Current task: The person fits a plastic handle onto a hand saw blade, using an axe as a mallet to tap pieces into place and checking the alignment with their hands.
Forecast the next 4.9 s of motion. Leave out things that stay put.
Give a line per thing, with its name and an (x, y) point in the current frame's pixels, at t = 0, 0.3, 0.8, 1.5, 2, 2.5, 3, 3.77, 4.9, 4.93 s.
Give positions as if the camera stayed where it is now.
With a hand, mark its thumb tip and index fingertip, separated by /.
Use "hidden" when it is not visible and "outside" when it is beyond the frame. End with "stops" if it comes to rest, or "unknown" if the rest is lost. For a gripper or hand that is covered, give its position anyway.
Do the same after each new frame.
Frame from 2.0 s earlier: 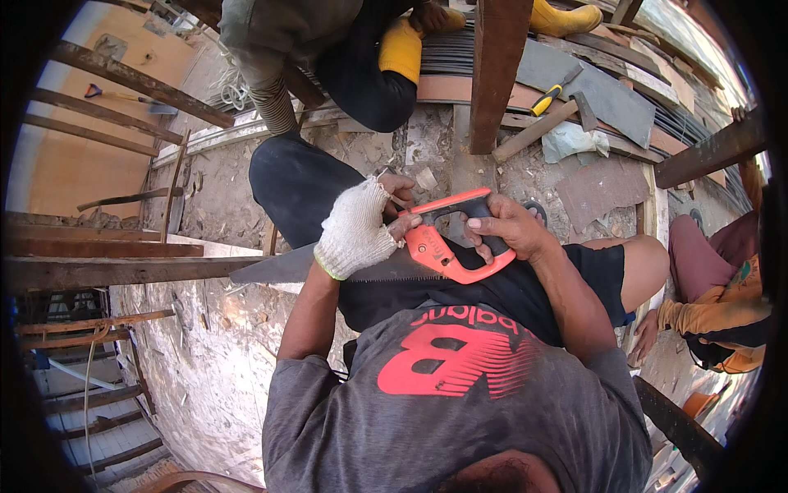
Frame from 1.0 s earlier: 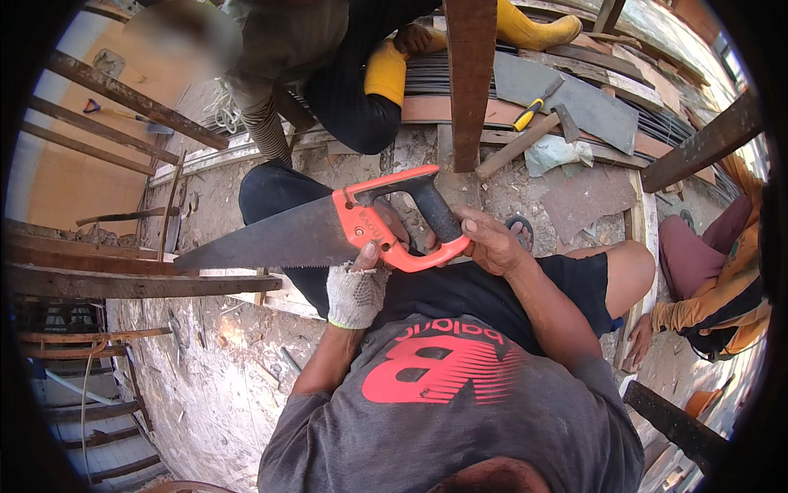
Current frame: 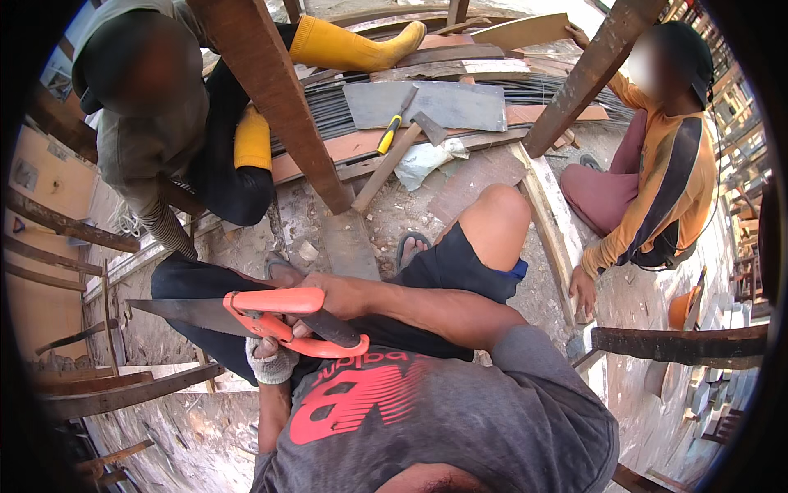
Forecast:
hand saw with orange and black handle: (234, 316) (203, 329) (230, 311) (258, 292) (302, 282) (330, 280) stops
thin metal wire: hidden hidden hidden hidden hidden hidden hidden (418, 115) (251, 183) (253, 187)
left hand: (265, 343)/(276, 304) (233, 350)/(239, 317) (273, 319)/(266, 299) (292, 310)/(285, 286) (341, 300)/(350, 296) (350, 370)/(350, 333) (415, 141)/(426, 124) (330, 141)/(313, 145) (167, 193)/(177, 190) (160, 197)/(171, 192)
right hand: (297, 339)/(288, 328) (397, 223)/(382, 194) (471, 148)/(469, 145) (490, 127)/(488, 135) (595, 222)/(586, 237) (719, 217)/(708, 231) unknown

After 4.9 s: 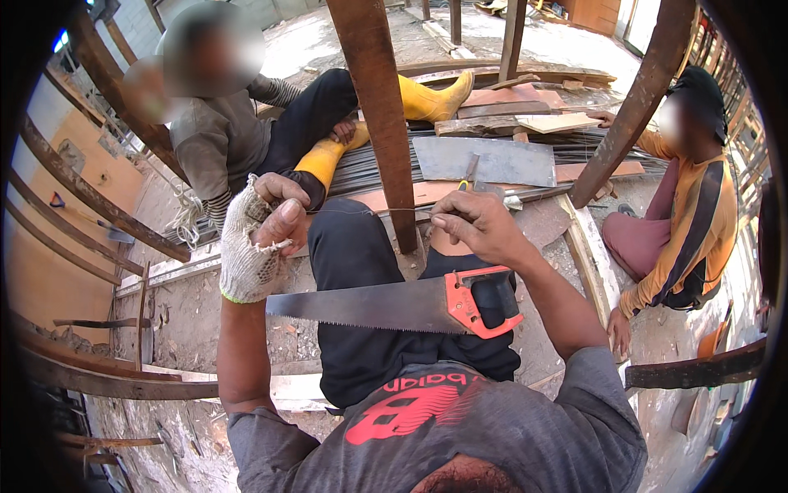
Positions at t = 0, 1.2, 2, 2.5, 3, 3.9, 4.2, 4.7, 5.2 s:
hand saw with orange and black handle: (409, 306) (409, 306) (409, 306) (409, 306) (409, 306) (432, 319) (423, 319) (436, 300) (447, 300)
thin metal wire: (373, 211) (349, 171) (384, 163) (391, 163) (382, 198) hidden hidden (490, 304) (515, 291)
left hand: (294, 200)/(298, 200) (271, 150)/(291, 153) (341, 182)/(346, 199) (359, 196)/(393, 174) (330, 172)/(359, 161) (455, 296)/(440, 258) (451, 296)/(428, 281) (454, 264)/(432, 262) (448, 278)/(429, 253)
right hand: (439, 234)/(432, 214) (385, 184)/(377, 182) (426, 158)/(422, 160) (421, 172)/(417, 174) (401, 217)/(390, 195) (520, 337)/(514, 325) (521, 330)/(518, 321) (504, 321)/(498, 310) (530, 307)/(526, 297)

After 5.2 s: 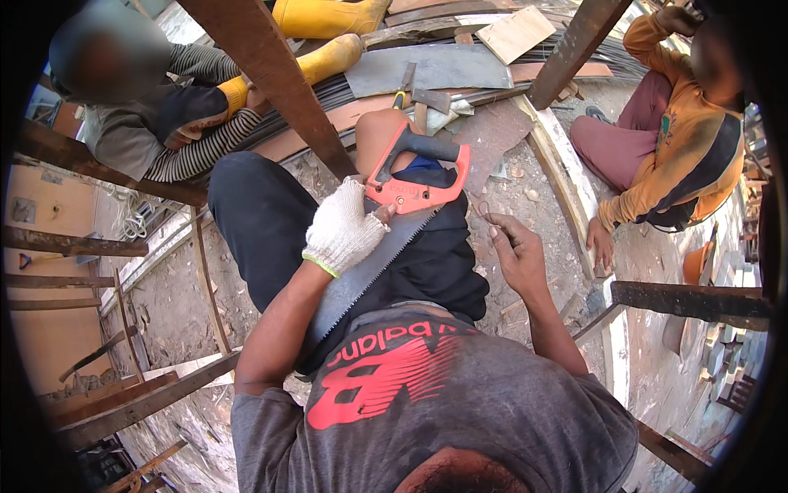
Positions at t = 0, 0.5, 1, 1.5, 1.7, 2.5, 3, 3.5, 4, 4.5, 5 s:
hand saw with orange and black handle: (392, 234) (380, 188) (380, 188) (380, 188) (404, 213) (371, 220) (375, 221) (399, 211) (431, 208) (433, 206) (429, 198)
thin metal wire: (474, 212) (431, 236) (406, 231) (431, 193) (462, 209) (427, 185) (404, 173) (442, 201) (460, 208) (457, 209) (459, 198)
left hand: (389, 208)/(363, 182) (424, 229)/(438, 215) (396, 193)/(404, 207) (432, 166)/(431, 177) (418, 211)/(404, 182) (334, 221)/(398, 174) (362, 244)/(390, 183) (400, 239)/(406, 175) (439, 217)/(436, 172) (441, 214)/(448, 168) (444, 196)/(442, 177)
right hand: (494, 231)/(488, 218) (451, 250)/(433, 243) (418, 246)/(399, 231) (445, 215)/(441, 186) (474, 224)/(466, 208) (446, 197)/(427, 175) (442, 202)/(421, 173) (443, 199)/(433, 190) (463, 212)/(464, 199) (465, 222)/(462, 217) (465, 203)/(461, 195)

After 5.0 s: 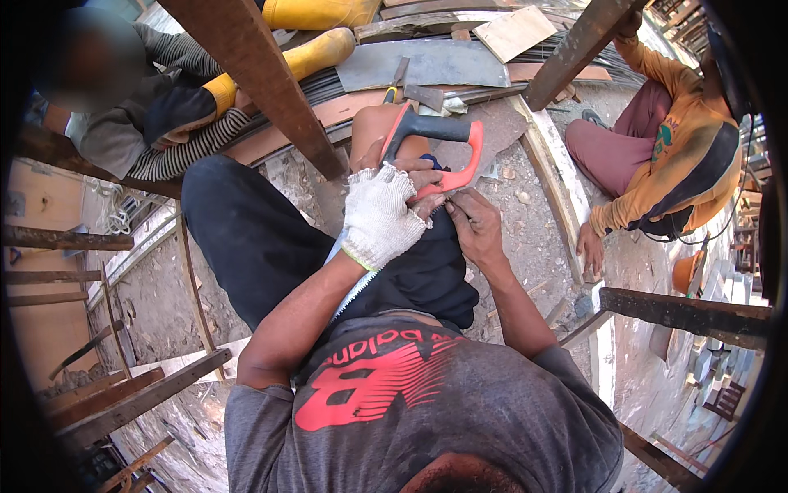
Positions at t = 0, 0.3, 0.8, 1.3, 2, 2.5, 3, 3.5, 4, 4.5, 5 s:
hand saw with orange and black handle: (416, 203) (426, 214) (388, 207) (386, 211) (388, 199) (396, 168) (402, 167) (417, 154) (424, 163) (422, 186) (425, 189)
thin metal wire: (447, 201) (444, 204) (446, 212) (447, 211) (433, 187) (430, 191) hidden hidden hidden (452, 189) (476, 208)
left hand: (432, 200)/(430, 180) (432, 220)/(438, 174) (428, 222)/(443, 190) (429, 220)/(440, 187) (417, 203)/(416, 160) (410, 194)/(415, 151) (398, 213)/(408, 162) (383, 183)/(398, 144) (396, 188)/(405, 152) (418, 201)/(425, 147) (435, 204)/(440, 168)
right hand: (453, 207)/(449, 198) (450, 210)/(446, 203) (451, 217)/(444, 217) (449, 208)/(446, 212) (441, 192)/(434, 196) (432, 215)/(440, 187) (427, 223)/(432, 199) (423, 192)/(430, 180) (423, 170)/(413, 191) (502, 197)/(503, 184) (666, 269)/(673, 275)

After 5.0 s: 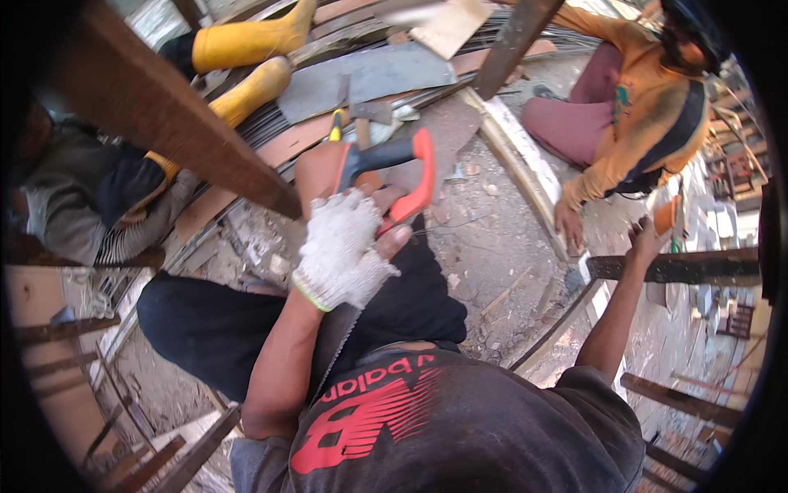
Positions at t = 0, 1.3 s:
hand saw with orange and black handle: (384, 227) (373, 264)
thin metal wire: (441, 226) (412, 233)
left hand: (398, 233)/(394, 193) (400, 265)/(380, 216)
right hand: (644, 217)/(652, 219) (424, 222)/(422, 213)

